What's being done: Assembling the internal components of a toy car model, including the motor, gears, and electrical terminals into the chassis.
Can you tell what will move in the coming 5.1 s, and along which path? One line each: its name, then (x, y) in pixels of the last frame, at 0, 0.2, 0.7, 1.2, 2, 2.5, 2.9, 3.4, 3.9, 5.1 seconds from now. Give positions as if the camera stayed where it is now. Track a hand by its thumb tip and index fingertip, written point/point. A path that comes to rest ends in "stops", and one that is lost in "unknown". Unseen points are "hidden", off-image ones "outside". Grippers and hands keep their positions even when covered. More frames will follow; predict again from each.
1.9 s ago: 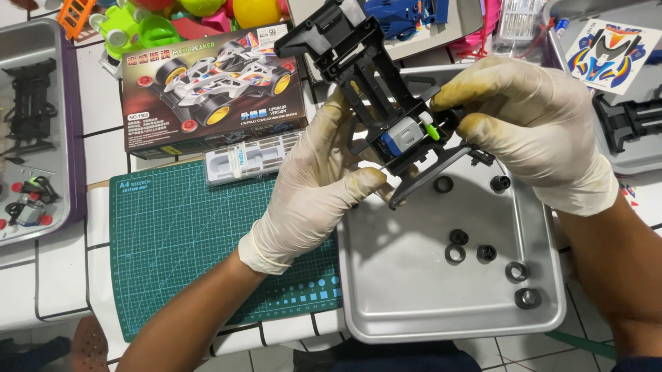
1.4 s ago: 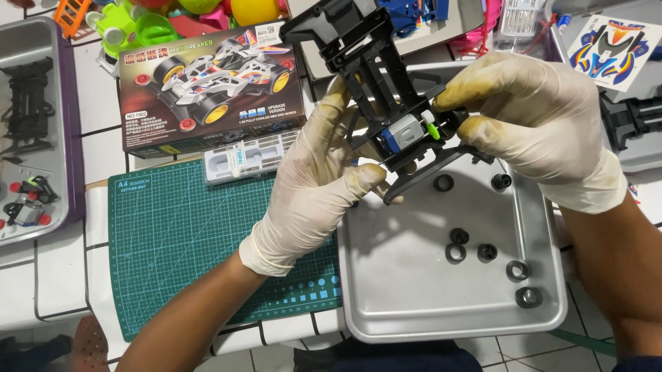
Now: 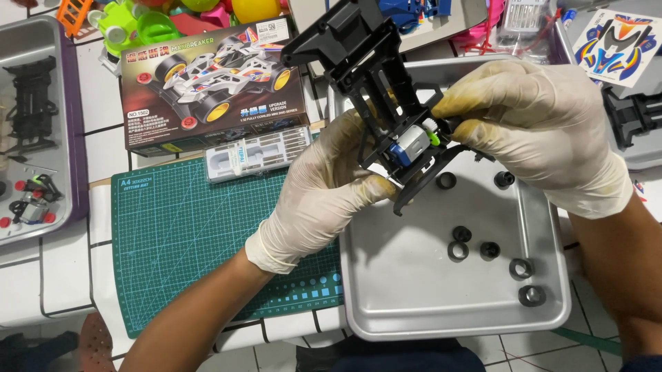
black toy car chassis with motor: (381, 93) (385, 93) (381, 91) (353, 111) (367, 130) (366, 133) (361, 133) (326, 119) (325, 124) (321, 143)
black wheel hub: (451, 124) (451, 124) (452, 115) (425, 93) (422, 89) (425, 93) (419, 95) (380, 78) (370, 77) (336, 79)
black wheel hub: (504, 180) (504, 180) (504, 180) (504, 180) (504, 180) (504, 180) (504, 180) (504, 180) (498, 175) (414, 138)
left hand: (390, 185)/(385, 105) (392, 185)/(388, 105) (392, 178)/(383, 99) (402, 174)/(384, 115) (389, 166)/(407, 179) (382, 166)/(397, 145) (380, 163)/(398, 158) (361, 143)/(371, 129) (356, 138)/(374, 160) (367, 151)/(332, 57)
right hand: (450, 126)/(448, 100) (450, 126)/(444, 104) (466, 125)/(457, 73) (422, 182)/(429, 77) (402, 169)/(437, 59) (399, 171)/(446, 67) (398, 172)/(433, 76) (475, 101)/(488, 52) (502, 174)/(517, 170) (413, 144)/(425, 127)

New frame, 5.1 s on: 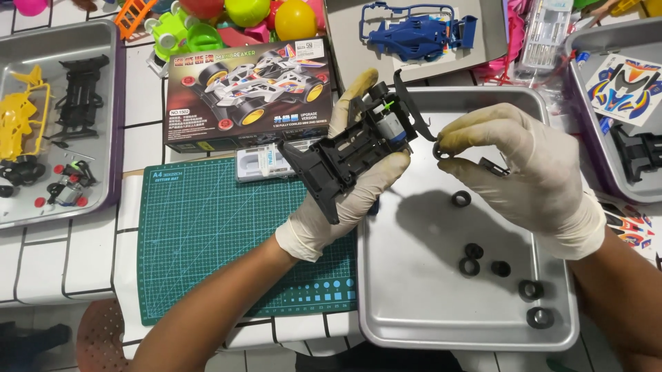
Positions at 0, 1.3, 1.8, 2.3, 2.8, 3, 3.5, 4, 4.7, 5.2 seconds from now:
black toy car chassis with motor: (357, 148) (389, 182) (387, 184) (391, 196) (390, 203) (390, 202) (392, 203) (392, 201) (393, 183) (400, 186)
black wheel hub: (378, 92) (386, 111) (399, 113) (412, 120) (414, 129) (413, 132) (412, 129) (408, 127) (433, 127) hidden
black wheel hub: (442, 151) (446, 161) (455, 179) (473, 199) (477, 210) (479, 209) (479, 206) (470, 200) (455, 205) (456, 218)
left hand: (403, 157)/(373, 74) (438, 200)/(371, 95) (436, 206)/(390, 94) (446, 224)/(411, 104) (438, 234)/(407, 113) (436, 229)/(404, 118) (443, 235)/(412, 113) (442, 224)/(406, 114) (428, 210)/(422, 111) (427, 214)/(425, 114)
right hand: (438, 157)/(453, 142) (443, 169)/(460, 147) (447, 191)/(462, 163) (477, 211)/(479, 171) (483, 221)/(484, 184) (486, 222)/(492, 182) (489, 218)/(484, 181) (476, 212)/(475, 174) (440, 230)/(452, 102) (432, 228)/(449, 135)

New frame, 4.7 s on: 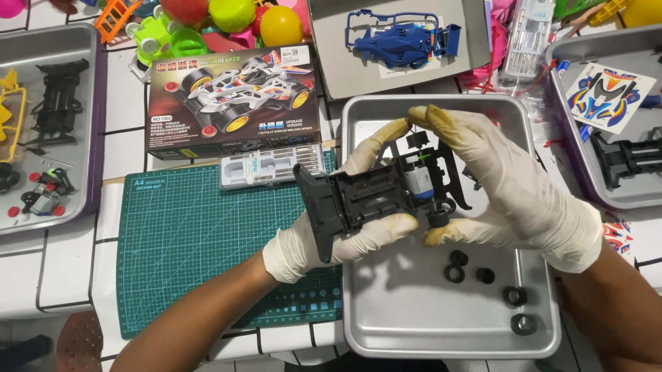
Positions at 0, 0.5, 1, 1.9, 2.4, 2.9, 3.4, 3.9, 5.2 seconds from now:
black toy car chassis with motor: (378, 194) (385, 197) (386, 200) (382, 196) (328, 138) (330, 134) (378, 175) (374, 171) (374, 157)
black wheel hub: (417, 138) hidden hidden (431, 154) (365, 87) (373, 86) (436, 149) (432, 143) hidden
black wheel hub: (438, 218) (441, 230) (437, 231) (431, 218) (382, 158) (379, 160) (412, 213) (411, 206) (411, 194)
black rubber tire: (447, 206) (447, 206) (447, 206) (447, 206) (447, 206) (444, 155) (441, 140) (436, 135) (420, 131)
left hand: (412, 222)/(406, 123) (411, 227)/(409, 125) (412, 231)/(424, 133) (412, 219)/(410, 127) (364, 154)/(387, 157) (380, 164)/(381, 157) (415, 219)/(385, 239) (410, 213)/(401, 225) (391, 214)/(405, 195)
right hand: (426, 241)/(435, 114) (418, 238)/(432, 146) (414, 235)/(429, 149) (416, 212)/(439, 136) (436, 190)/(472, 105) (443, 171)/(435, 142) (447, 150)/(450, 118) (439, 174)/(444, 120) (423, 207)/(426, 116)

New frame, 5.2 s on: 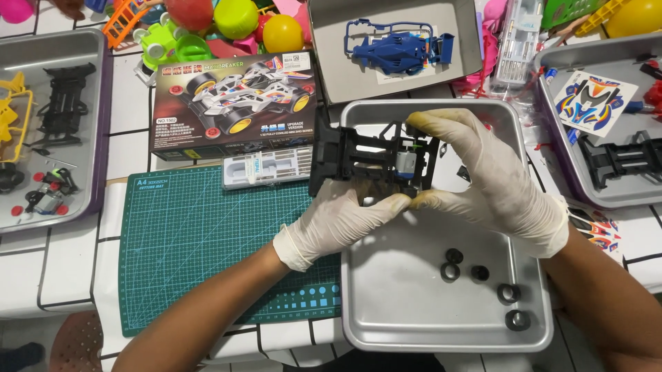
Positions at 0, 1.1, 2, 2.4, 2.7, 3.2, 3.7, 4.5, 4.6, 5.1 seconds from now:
black toy car chassis with motor: (372, 158) (330, 99) (333, 127) (335, 136) (341, 136) (347, 142) (342, 124) (357, 147) (362, 151) (342, 176)
black wheel hub: (409, 192) hidden (374, 165) (376, 170) hidden hidden hidden hidden hidden hidden
black rubber tire: (417, 130) (381, 125) (378, 109) (369, 114) (363, 113) (352, 125) (365, 118) (381, 111) (379, 115) (371, 123)
black rubber tire: (450, 272) (450, 272) (389, 163) (395, 164) (400, 161) (404, 155) (400, 163) (410, 175) (414, 182) (405, 197)
left hand: (389, 212)/(403, 195) (342, 122)/(350, 117) (365, 164)/(376, 177) (374, 160)/(348, 86) (379, 170)/(350, 92) (383, 161)/(348, 103) (383, 157)/(357, 124) (359, 185)/(404, 184) (361, 188)/(404, 186) (411, 202)/(356, 99)
right hand: (419, 204)/(422, 117) (432, 250)/(432, 222) (392, 166)/(392, 152) (398, 168)/(399, 149) (400, 161)/(403, 149) (421, 136)/(410, 131) (408, 153)/(405, 137) (412, 195)/(407, 104) (413, 200)/(399, 111) (421, 205)/(396, 125)

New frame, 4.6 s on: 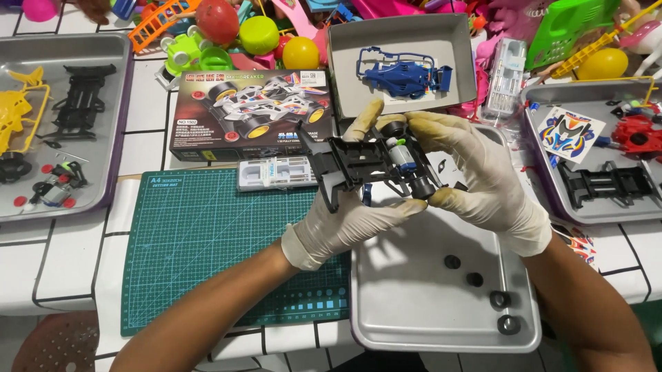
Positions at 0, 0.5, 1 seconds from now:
left hand: (367, 196)/(407, 197) (429, 200)/(382, 110) (422, 187)/(402, 118)

